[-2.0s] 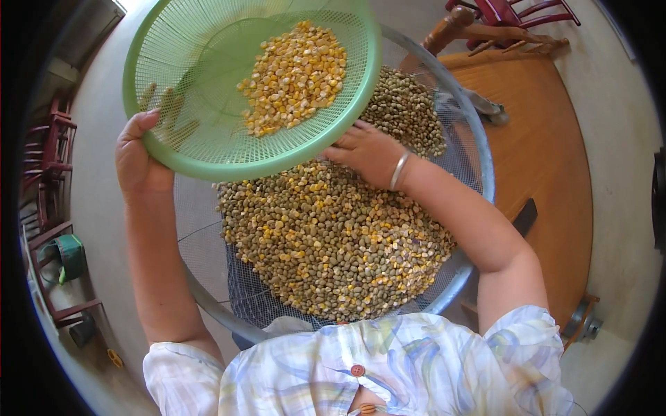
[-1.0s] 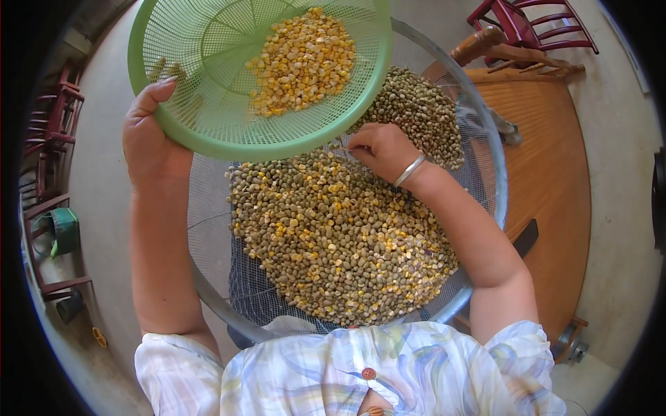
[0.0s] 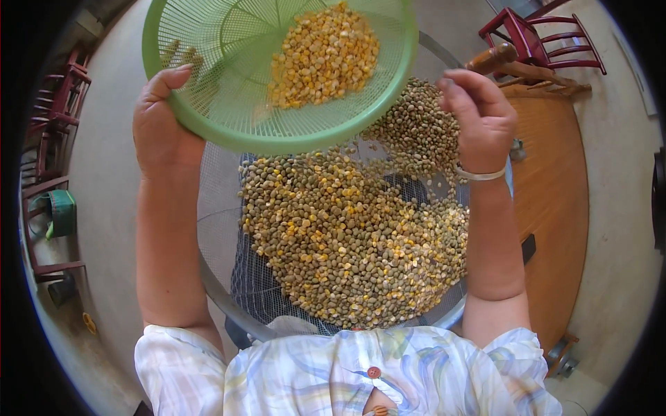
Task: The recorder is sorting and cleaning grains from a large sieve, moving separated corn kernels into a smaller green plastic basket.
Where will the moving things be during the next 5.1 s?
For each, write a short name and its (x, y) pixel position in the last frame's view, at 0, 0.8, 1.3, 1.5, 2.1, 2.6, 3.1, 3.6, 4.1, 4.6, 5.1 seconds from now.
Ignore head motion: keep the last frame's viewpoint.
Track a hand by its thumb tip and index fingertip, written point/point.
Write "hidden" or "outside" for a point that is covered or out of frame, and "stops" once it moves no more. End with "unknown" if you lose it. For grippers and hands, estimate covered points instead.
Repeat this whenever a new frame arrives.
green plastic basket: (280, 54) (276, 58) (274, 56) (271, 58) stops
left hand: (181, 69)/(188, 52) (185, 66)/(180, 60) (177, 63)/(176, 56) (174, 64)/(174, 56) (180, 61)/(179, 50) (179, 63)/(182, 45) (174, 64)/(177, 46) (174, 62)/(174, 49) (176, 60)/(176, 46) (175, 62)/(174, 47) (176, 59)/(178, 43)
right hand: (447, 94)/(448, 77) (384, 137)/(379, 132) (357, 168)/(351, 159) (347, 168)/(344, 161) (382, 172)/(378, 164) (381, 139)/(377, 129) (379, 158)/(378, 150) (368, 161)/(364, 154) (376, 123)/(369, 120) (361, 153)/(358, 149) (382, 152)/(375, 147)

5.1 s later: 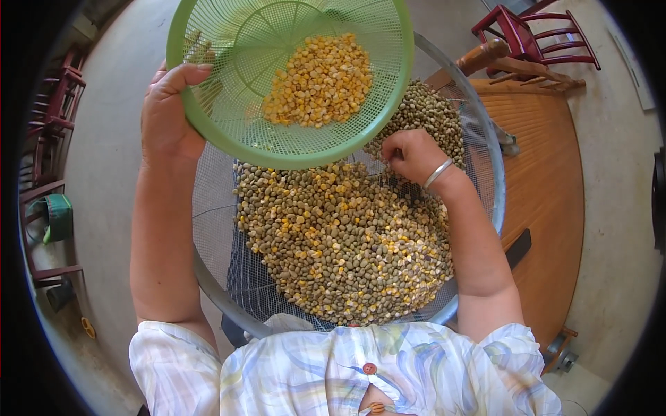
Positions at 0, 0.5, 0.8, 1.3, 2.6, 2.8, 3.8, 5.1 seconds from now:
right hand: (395, 158)/(388, 154) (373, 164)/(369, 157) (380, 162)/(378, 158) (360, 169)/(358, 160) (364, 165)/(359, 156) (376, 156)/(372, 149) (371, 156)/(365, 149) (367, 179)/(362, 172)

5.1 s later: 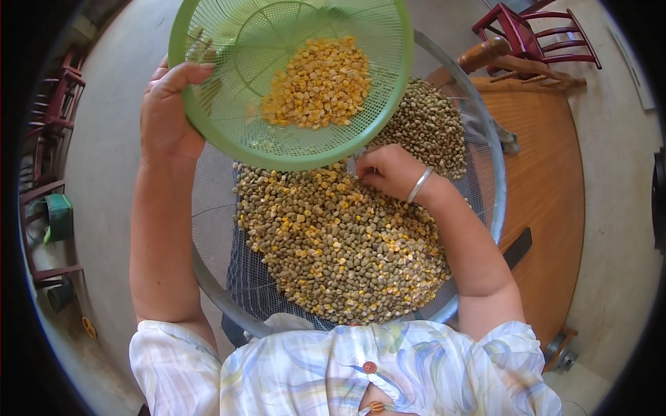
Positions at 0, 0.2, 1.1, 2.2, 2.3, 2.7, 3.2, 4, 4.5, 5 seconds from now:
right hand: (368, 179)/(362, 172) (378, 172)/(373, 166) (385, 145)/(379, 138) (383, 156)/(380, 149) (375, 175)/(370, 169) (372, 178)/(366, 172) (372, 148)/(369, 140) (376, 178)/(372, 174) (393, 136)/(386, 131) (409, 171)/(402, 160)

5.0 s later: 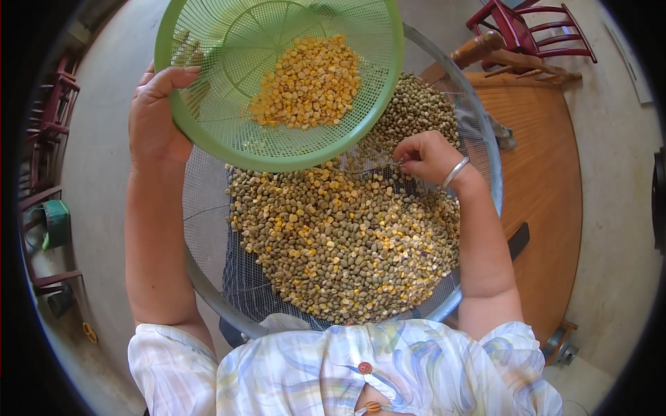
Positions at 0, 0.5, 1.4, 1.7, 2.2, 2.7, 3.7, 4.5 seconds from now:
right hand: (406, 169)/(398, 157) (384, 169)/(382, 167) (386, 175)/(381, 171) (383, 175)/(378, 171) (382, 173)/(380, 170) (389, 173)/(383, 168) (378, 176)/(375, 171) (383, 183)/(379, 179)

